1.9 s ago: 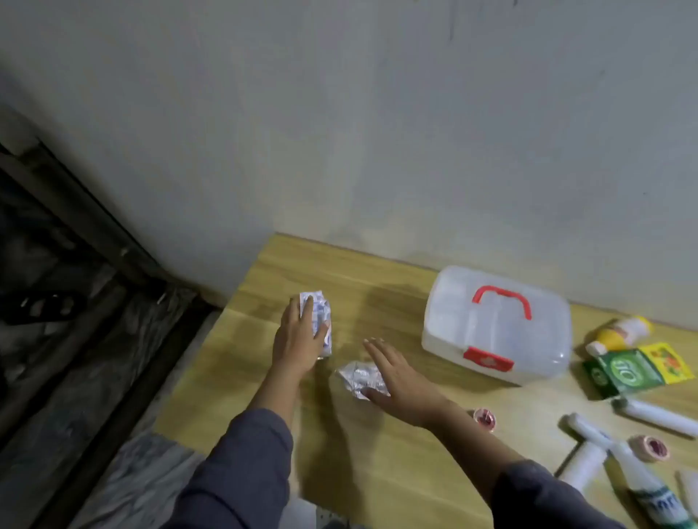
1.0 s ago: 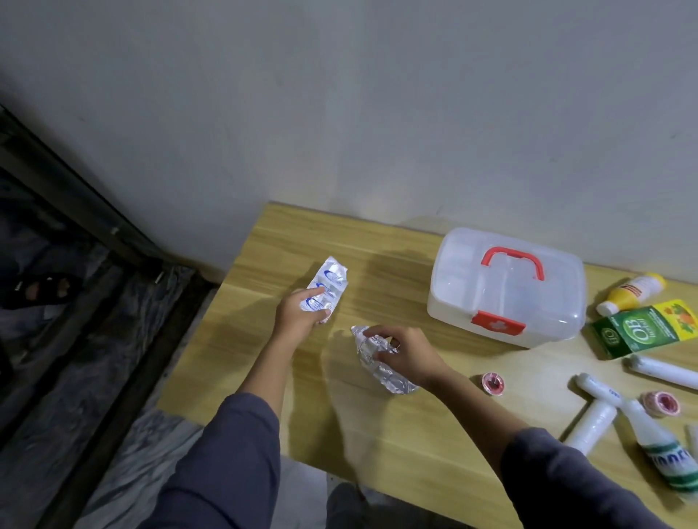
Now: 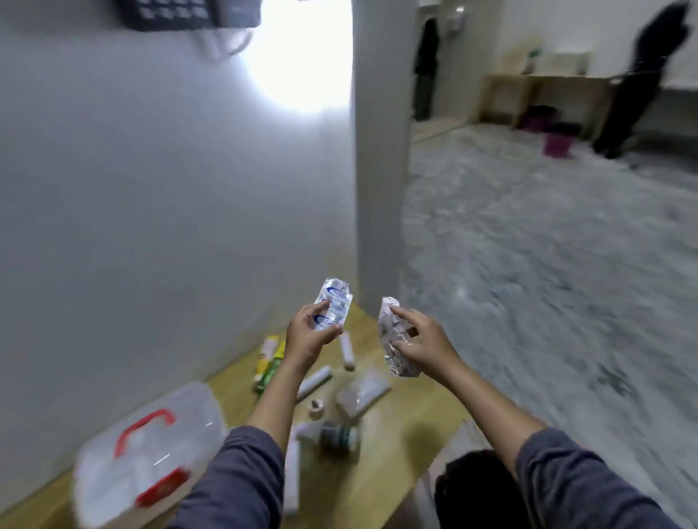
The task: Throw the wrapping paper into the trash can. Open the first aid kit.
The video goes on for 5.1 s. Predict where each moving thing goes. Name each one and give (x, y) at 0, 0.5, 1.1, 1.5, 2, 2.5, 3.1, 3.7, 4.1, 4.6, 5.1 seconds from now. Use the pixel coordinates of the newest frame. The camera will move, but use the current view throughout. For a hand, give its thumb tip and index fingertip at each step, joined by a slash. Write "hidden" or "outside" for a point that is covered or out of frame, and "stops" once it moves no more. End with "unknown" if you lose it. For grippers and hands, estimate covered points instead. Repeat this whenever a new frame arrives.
blue-printed foil wrapper: (332, 305) (514, 396) (470, 498) (479, 521) (479, 521) hidden hidden hidden hidden hidden hidden
crumpled silver foil wrapper: (396, 338) (573, 451) (526, 516) hidden hidden hidden hidden hidden hidden hidden hidden
translucent first aid kit with red handle: (150, 458) (150, 458) (150, 458) (150, 458) (150, 458) (150, 458) (150, 458) (150, 458) (162, 467) (165, 471) (157, 457)
left hand: (338, 335)/(327, 307) (532, 416)/(519, 392) (486, 495)/(482, 478) (499, 494)/(486, 471) (548, 415)/(532, 389) (380, 404)/(357, 369) (144, 505)/(95, 462) (149, 499)/(97, 459) (157, 491)/(83, 468) (159, 485)/(93, 472) (158, 495)/(107, 473)
right hand: (399, 343)/(390, 310) (569, 452)/(573, 426) (527, 519)/(533, 502) (525, 512)/(539, 503) (567, 438)/(580, 421) (447, 397)/(451, 364) (188, 478)/(168, 436) (178, 492)/(153, 461) (166, 494)/(148, 477) (145, 458)/(129, 448) (138, 357)/(137, 340)

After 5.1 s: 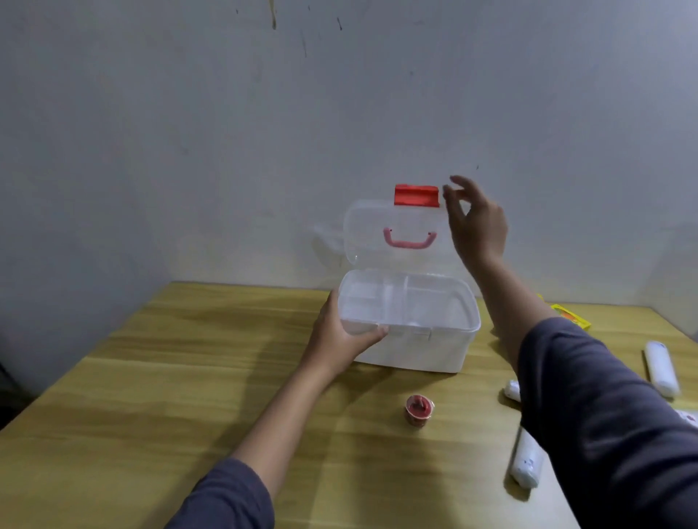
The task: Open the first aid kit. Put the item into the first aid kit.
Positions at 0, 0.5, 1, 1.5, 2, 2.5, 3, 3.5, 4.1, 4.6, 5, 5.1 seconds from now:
green and yellow carton: (567, 317) (567, 317) (567, 317) (567, 317) (532, 330) (539, 324) (530, 291) (457, 297) (442, 317) (433, 318) (436, 327) (436, 328)
left hand: (391, 329)/(357, 287) (395, 330)/(355, 287) (400, 343)/(359, 291) (403, 340)/(362, 289) (400, 336)/(357, 290) (402, 337)/(360, 291) (403, 338)/(358, 289) (402, 339)/(364, 293) (401, 338)/(358, 291) (400, 340)/(360, 292) (399, 345)/(366, 295) (399, 345)/(366, 296)
right hand: (451, 187)/(451, 179) (465, 246)/(465, 224) (487, 264)/(490, 250) (506, 319)/(561, 315) (510, 340)/(523, 320) (494, 320)/(541, 312) (523, 303)/(528, 291) (468, 304)/(457, 276) (442, 324)/(425, 300) (423, 335)/(409, 304) (434, 341)/(412, 314) (436, 341)/(414, 314)

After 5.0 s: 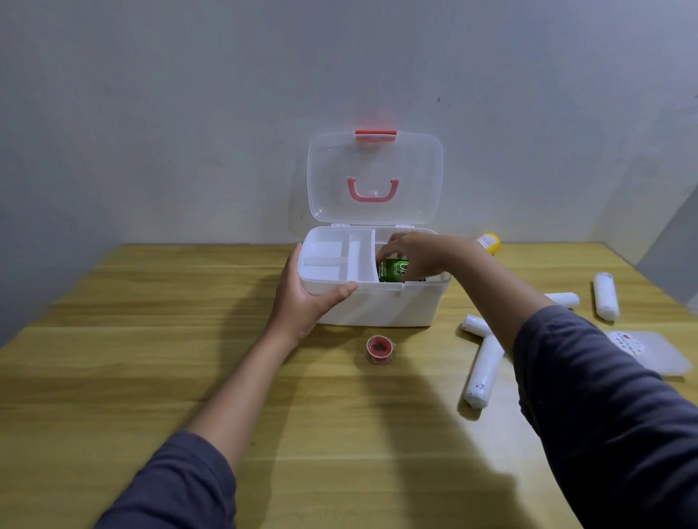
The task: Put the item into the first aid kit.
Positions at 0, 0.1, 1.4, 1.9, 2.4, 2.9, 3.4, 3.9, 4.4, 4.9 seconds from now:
flat white gauze packet: (646, 352) (646, 352) (646, 352) (646, 352) (636, 334) (415, 245) (387, 254) (387, 260) stops
left hand: (357, 287)/(324, 242) (356, 288)/(324, 242) (367, 279)/(324, 241) (370, 281)/(323, 241) (365, 279)/(322, 239) (365, 279)/(325, 243) (368, 275)/(322, 240) (364, 276)/(323, 241) (364, 276)/(319, 236) (372, 272)/(320, 235)
right hand: (396, 284)/(374, 260) (398, 284)/(377, 260) (482, 273)/(474, 253) (623, 382)/(611, 331) (585, 337)/(605, 309) (400, 264)/(409, 228) (373, 274)/(375, 241) (382, 270)/(368, 250) (471, 261)/(455, 244) (477, 238)/(471, 227)

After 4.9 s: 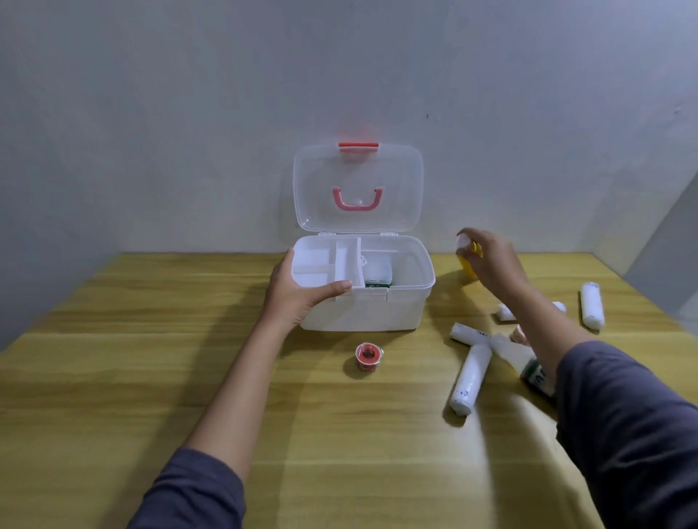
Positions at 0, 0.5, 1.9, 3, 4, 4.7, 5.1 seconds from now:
yellow bottle with white cap: (470, 257) (397, 252) (379, 273) stops
white bottle with green label: (525, 363) hidden (516, 291) (398, 269) (410, 269) stops
medium white bandage roll: (591, 305) (591, 305) (591, 305) (591, 305) (540, 282) (522, 312) (523, 241)
long white bandage roll: (530, 311) (530, 311) (530, 311) (530, 311) (530, 311) (522, 321) (520, 244)
right hand: (464, 249)/(459, 238) (399, 229)/(403, 219) (500, 293)/(508, 284) (386, 269)/(393, 266) (529, 277)/(539, 293) (512, 319)/(509, 307) (512, 247)/(512, 246)

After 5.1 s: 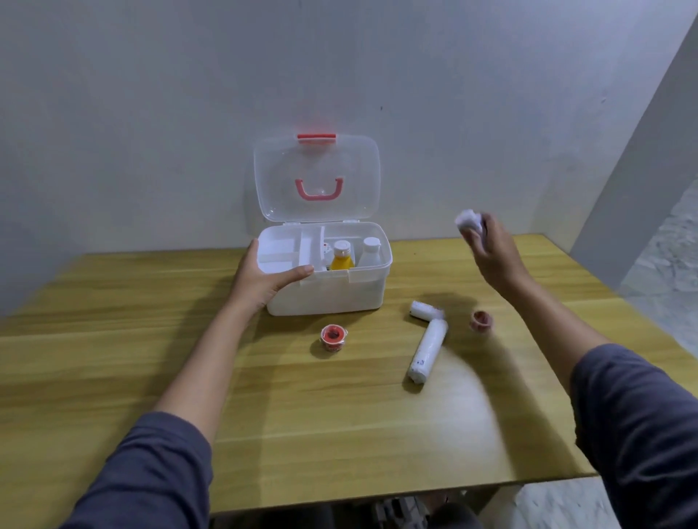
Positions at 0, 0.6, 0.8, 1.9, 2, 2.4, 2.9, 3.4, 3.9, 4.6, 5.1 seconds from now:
medium white bandage roll: (471, 221) (374, 203) (372, 211) (337, 240) (337, 240) (337, 240) hidden hidden hidden hidden hidden
long white bandage roll: (467, 224) (353, 212) (352, 217) (350, 235) (349, 235) (342, 239) (352, 227) (353, 231) (349, 240) hidden hidden
thick white bandage roll: (428, 350) (428, 350) (428, 350) (428, 350) (428, 350) (428, 350) (428, 350) (428, 350) (428, 350) (411, 343) (412, 303)
right hand: (462, 229)/(464, 227) (366, 193)/(372, 186) (364, 205)/(370, 198) (373, 236)/(361, 232) (368, 235)/(361, 233) (358, 247)/(350, 243) (373, 241)/(366, 229) (373, 240)/(371, 220) (376, 237)/(372, 231) (399, 357)/(416, 316) (410, 314)/(411, 282)

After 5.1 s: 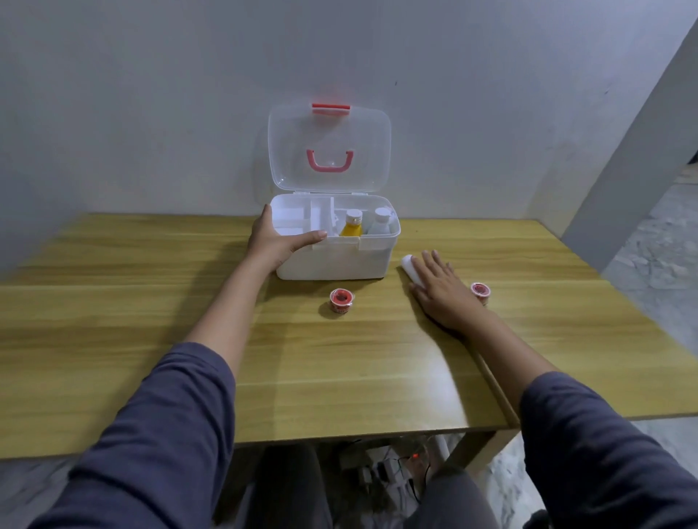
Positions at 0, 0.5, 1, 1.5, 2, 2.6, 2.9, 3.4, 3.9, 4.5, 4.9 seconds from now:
thick white bandage roll: (416, 274) (423, 261) (310, 171) (295, 191) (321, 212) (324, 214) (324, 214) (324, 214) (324, 214) (324, 214) hidden
red and white tape roll: (341, 300) (341, 300) (341, 300) (341, 300) (341, 300) (341, 300) (341, 300) (341, 300) (324, 297) (352, 239) (298, 191)
red and white tape roll: (479, 292) (479, 292) (479, 292) (479, 292) (479, 292) (479, 292) (479, 292) (446, 307) hidden hidden hidden
right hand: (413, 283)/(415, 255) (426, 271)/(431, 255) (305, 176)/(306, 179) (294, 195)/(293, 203) (317, 209)/(315, 201) (335, 190)/(334, 182) (444, 230)/(444, 220) (424, 303)/(431, 288) (317, 308)/(316, 283) (346, 251)/(346, 220) (286, 199)/(287, 191)

